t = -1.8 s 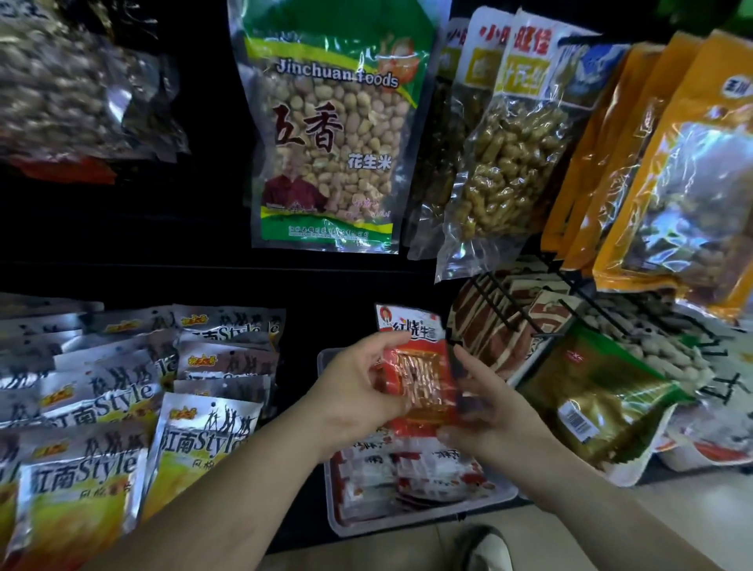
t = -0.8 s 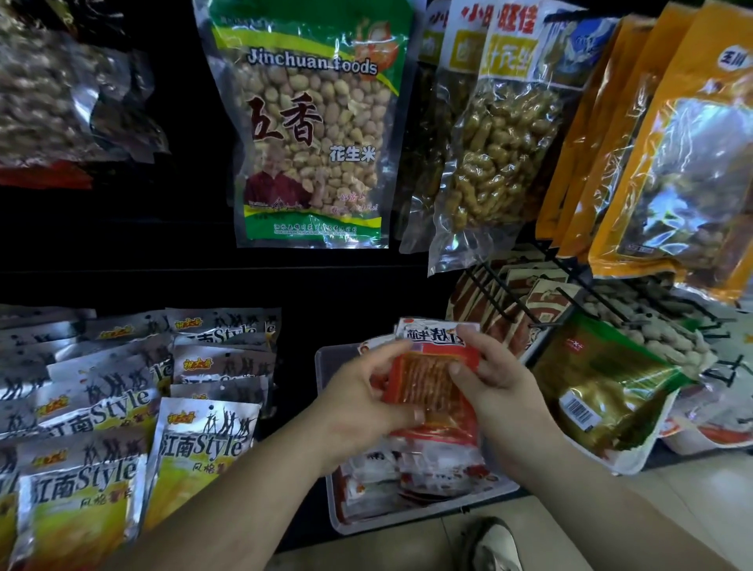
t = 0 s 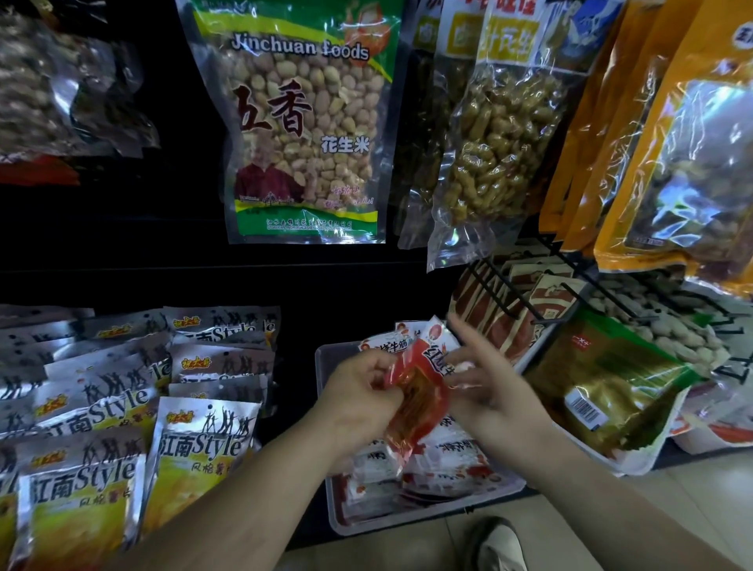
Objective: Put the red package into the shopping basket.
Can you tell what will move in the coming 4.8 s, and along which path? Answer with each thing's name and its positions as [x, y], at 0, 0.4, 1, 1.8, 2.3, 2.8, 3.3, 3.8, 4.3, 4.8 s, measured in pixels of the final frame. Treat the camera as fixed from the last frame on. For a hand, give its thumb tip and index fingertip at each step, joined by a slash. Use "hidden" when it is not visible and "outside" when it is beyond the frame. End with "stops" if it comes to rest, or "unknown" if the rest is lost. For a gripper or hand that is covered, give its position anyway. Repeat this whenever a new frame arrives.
red snack packet: [418, 394] [428, 390] [400, 397] [408, 393] [408, 393] hidden hidden hidden hidden hidden
red snack packet: [384, 348] [384, 348] [384, 348] [412, 347] [404, 332] [401, 388] [416, 404] [416, 367] [448, 390] [440, 402]
left hand: [399, 391]/[415, 370] [380, 393]/[378, 377] [369, 379]/[366, 349] [364, 368]/[359, 336] [366, 369]/[370, 353] [398, 392]/[384, 383] [411, 396]/[412, 341] [417, 401]/[408, 342] [417, 383]/[420, 360] [420, 396]/[405, 325]
right hand: [447, 391]/[456, 311] [457, 359]/[457, 340] [413, 402]/[422, 407] [441, 346]/[431, 339] [438, 317]/[423, 312] [437, 349]/[460, 328] [437, 376]/[434, 342] [428, 439]/[424, 355] [451, 374]/[447, 330] [441, 368]/[446, 322]

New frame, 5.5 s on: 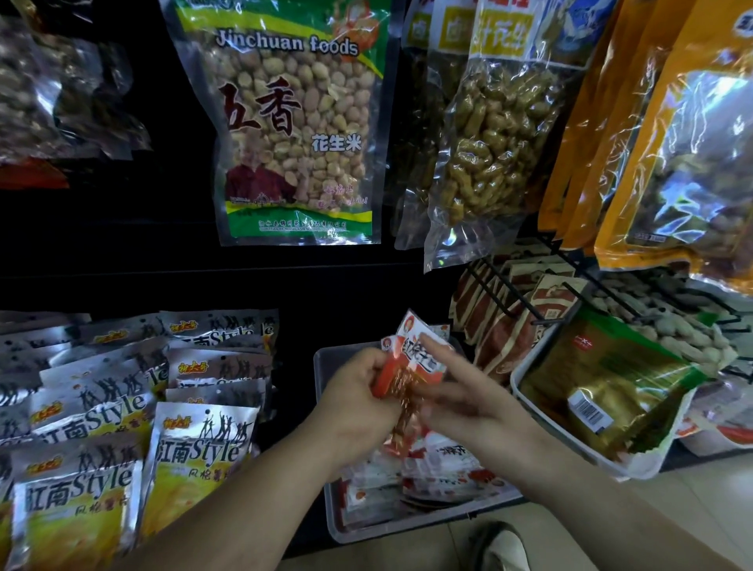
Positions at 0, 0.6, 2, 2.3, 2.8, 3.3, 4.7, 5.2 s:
red snack packet: [408, 379] [410, 404] [418, 393] [423, 388] hidden hidden hidden hidden
red snack packet: hidden [409, 357] [409, 357] [409, 357] [397, 356] [403, 360] [423, 406] [405, 366]
left hand: [408, 401]/[411, 370] [372, 378]/[368, 346] [378, 434]/[388, 391] [387, 437]/[413, 408] [370, 395]/[362, 359] [363, 390]/[359, 353] [414, 388]/[404, 322] [413, 401]/[408, 316]
right hand: [424, 410]/[420, 336] [438, 365]/[428, 370] [413, 404]/[420, 422] [416, 406]/[408, 403] [407, 364]/[404, 333] [428, 364]/[419, 350] [438, 388]/[428, 351] [429, 401]/[444, 326]

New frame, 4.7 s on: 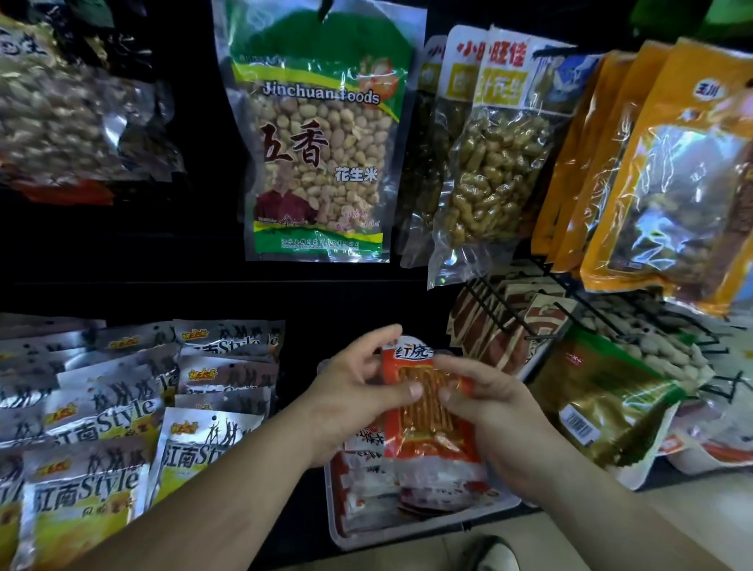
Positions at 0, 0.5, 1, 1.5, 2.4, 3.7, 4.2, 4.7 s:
red snack packet: [426, 412] [410, 375] [439, 405] [441, 398] [436, 393] [413, 402] hidden hidden
red snack packet: hidden hidden hidden hidden hidden [398, 360] [404, 405] [415, 390]
left hand: [418, 395]/[409, 334] [417, 407]/[414, 328] [428, 385]/[419, 347] [428, 424]/[427, 362] [415, 415]/[430, 412] [374, 387]/[381, 363] [401, 392]/[381, 367] [408, 412]/[399, 348]
right hand: [440, 396]/[431, 362] [431, 408]/[446, 339] [448, 406]/[445, 341] [449, 389]/[468, 338] [458, 368]/[444, 352] [423, 362]/[418, 346] [418, 372]/[434, 368] [435, 404]/[429, 369]

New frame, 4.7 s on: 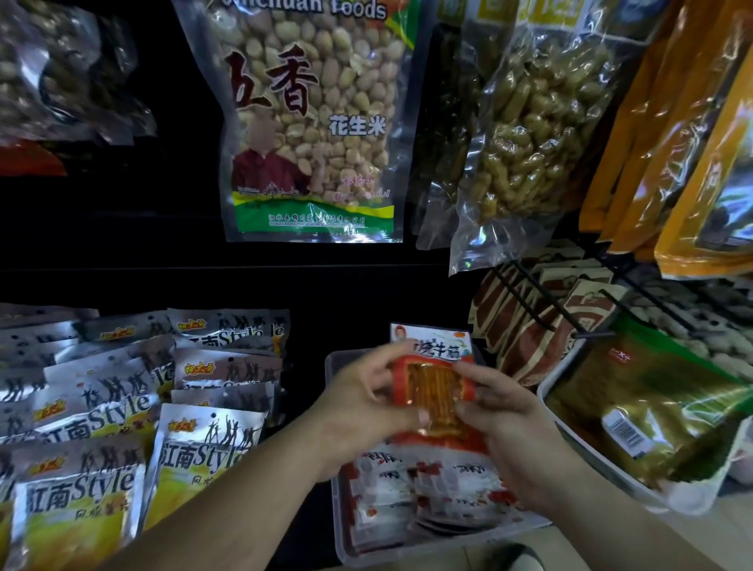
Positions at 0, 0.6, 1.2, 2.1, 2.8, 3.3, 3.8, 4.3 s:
red snack packet: [433, 391] [425, 390] [441, 413] [433, 382] [425, 405] hidden hidden hidden
stack of red and white snack packets: [379, 497] [379, 497] [379, 497] [379, 497] [381, 472] [382, 470] [381, 437] [379, 404]
stack of red and white snack packets: [459, 492] [459, 492] [459, 492] [459, 492] [457, 468] [450, 458] [453, 434] [442, 393]
left hand: [424, 421]/[414, 344] [427, 410]/[430, 379] [413, 389]/[418, 356] [422, 402]/[423, 377] [392, 487]/[383, 420] [371, 443]/[387, 432] [375, 404]/[378, 407] [359, 374]/[364, 329]
right hand: [456, 410]/[450, 368] [448, 385]/[449, 343] [451, 413]/[455, 349] [439, 392]/[451, 318] [446, 468]/[422, 402] [449, 435]/[413, 402] [440, 395]/[417, 381] [418, 414]/[411, 392]

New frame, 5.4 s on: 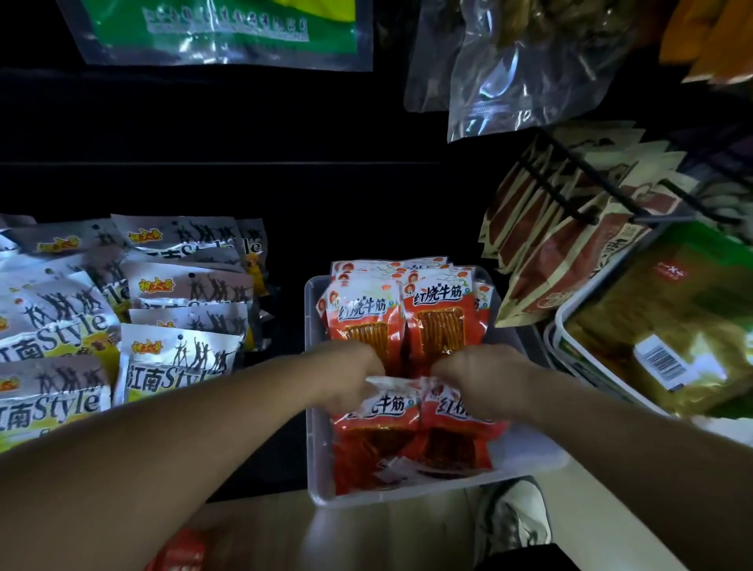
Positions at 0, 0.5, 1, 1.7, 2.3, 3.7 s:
left hand: [375, 388]/[369, 395] [345, 327]/[377, 292] [428, 462]/[444, 455] [423, 480]/[401, 486] [368, 476]/[371, 474] [370, 410]/[402, 386]
right hand: [467, 387]/[436, 383] [412, 385]/[418, 370] [486, 406]/[447, 387] [447, 420]/[438, 395] [459, 438]/[416, 389] [450, 399]/[432, 336]

